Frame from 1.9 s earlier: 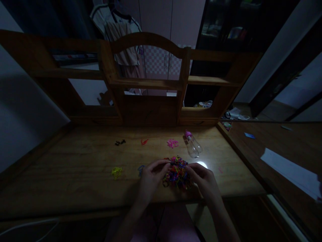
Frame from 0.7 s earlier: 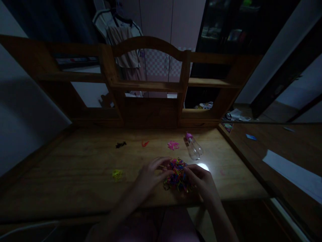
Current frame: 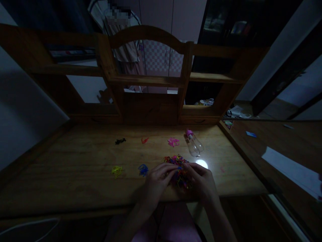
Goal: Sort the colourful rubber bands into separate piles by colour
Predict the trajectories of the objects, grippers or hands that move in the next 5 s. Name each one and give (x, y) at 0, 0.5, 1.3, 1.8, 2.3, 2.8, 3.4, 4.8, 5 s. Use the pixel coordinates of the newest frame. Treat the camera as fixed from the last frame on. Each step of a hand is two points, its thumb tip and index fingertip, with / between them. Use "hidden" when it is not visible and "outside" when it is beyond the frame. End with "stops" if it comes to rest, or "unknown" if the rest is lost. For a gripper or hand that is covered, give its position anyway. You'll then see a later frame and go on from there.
blue rubber band: (179, 168) (145, 168) hidden hidden hidden hidden hidden hidden hidden
left hand: (176, 170)/(180, 168) (141, 171)/(145, 166) (110, 173)/(108, 171) (98, 183)/(98, 179) (111, 178)/(107, 172) (129, 173)/(131, 166) (167, 175)/(170, 175) (176, 165)/(178, 164) (175, 165)/(178, 164)
right hand: (186, 166)/(184, 166) (188, 165)/(188, 157) (141, 179)/(133, 179) (137, 169)/(133, 163) (199, 175)/(200, 167) (191, 188)/(194, 173) (192, 185)/(192, 185) (188, 171)/(187, 171) (189, 170)/(188, 170)

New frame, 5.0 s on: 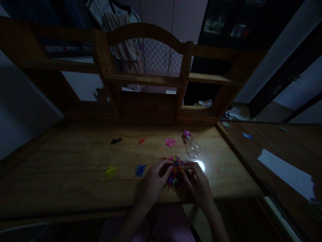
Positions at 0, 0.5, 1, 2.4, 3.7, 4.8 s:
left hand: (172, 167)/(174, 165) (181, 171)/(180, 166) (180, 169)/(181, 166) (176, 165)/(174, 160) (176, 171)/(183, 162) (174, 170)/(176, 169)
right hand: (186, 172)/(184, 171) (186, 173)/(184, 171) (184, 172)/(183, 170) (186, 169)/(186, 169) (180, 168)/(180, 167) (178, 168)/(178, 168)

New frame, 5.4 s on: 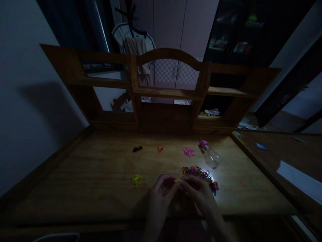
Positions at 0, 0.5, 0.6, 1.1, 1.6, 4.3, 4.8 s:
yellow rubber band: (177, 181) (133, 178) hidden hidden hidden hidden hidden
left hand: (179, 184)/(176, 180) (129, 181)/(133, 178) (129, 180)/(133, 177) (129, 181)/(135, 174) (174, 183)/(180, 179) unknown
right hand: (180, 181)/(179, 183) (196, 174)/(194, 170) (212, 173)/(209, 170) (218, 178)/(214, 173) (212, 175)/(207, 175) (219, 180)/(219, 177) (220, 193)/(215, 194)

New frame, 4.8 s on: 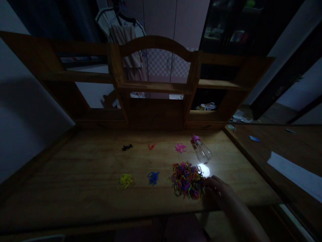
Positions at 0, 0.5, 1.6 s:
right hand: (209, 188)/(204, 189) (211, 184)/(210, 189) (213, 182)/(213, 187)

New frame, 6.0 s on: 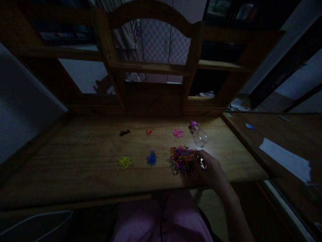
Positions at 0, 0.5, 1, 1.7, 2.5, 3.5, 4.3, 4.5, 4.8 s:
blue rubber band: hidden hidden hidden (190, 157) (154, 153) hidden hidden hidden hidden
right hand: (196, 160)/(191, 155) (191, 155)/(185, 153) (193, 155)/(190, 154) (189, 161)/(188, 160) (160, 155)/(156, 155) (196, 157)/(194, 156) (206, 157)/(204, 157) (208, 156)/(206, 156) (210, 155)/(207, 156)

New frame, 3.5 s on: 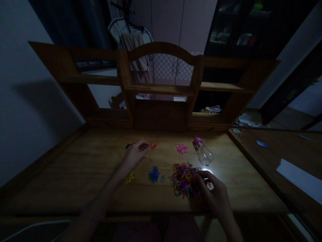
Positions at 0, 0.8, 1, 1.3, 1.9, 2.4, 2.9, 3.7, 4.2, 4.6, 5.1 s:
orange rubber band: hidden (175, 163) (176, 162) (178, 162) (158, 148) hidden hidden hidden hidden hidden hidden
left hand: (151, 150)/(150, 148) (176, 165)/(176, 164) (175, 162)/(175, 163) (178, 163)/(177, 164) (160, 152)/(161, 150) (169, 163)/(168, 163) (122, 171)/(122, 171) (171, 176)/(171, 178) (171, 177)/(171, 178) (169, 176)/(170, 177) (172, 179)/(171, 180)
right hand: (199, 177)/(197, 175) (210, 177)/(208, 177) (213, 177)/(211, 177) stops

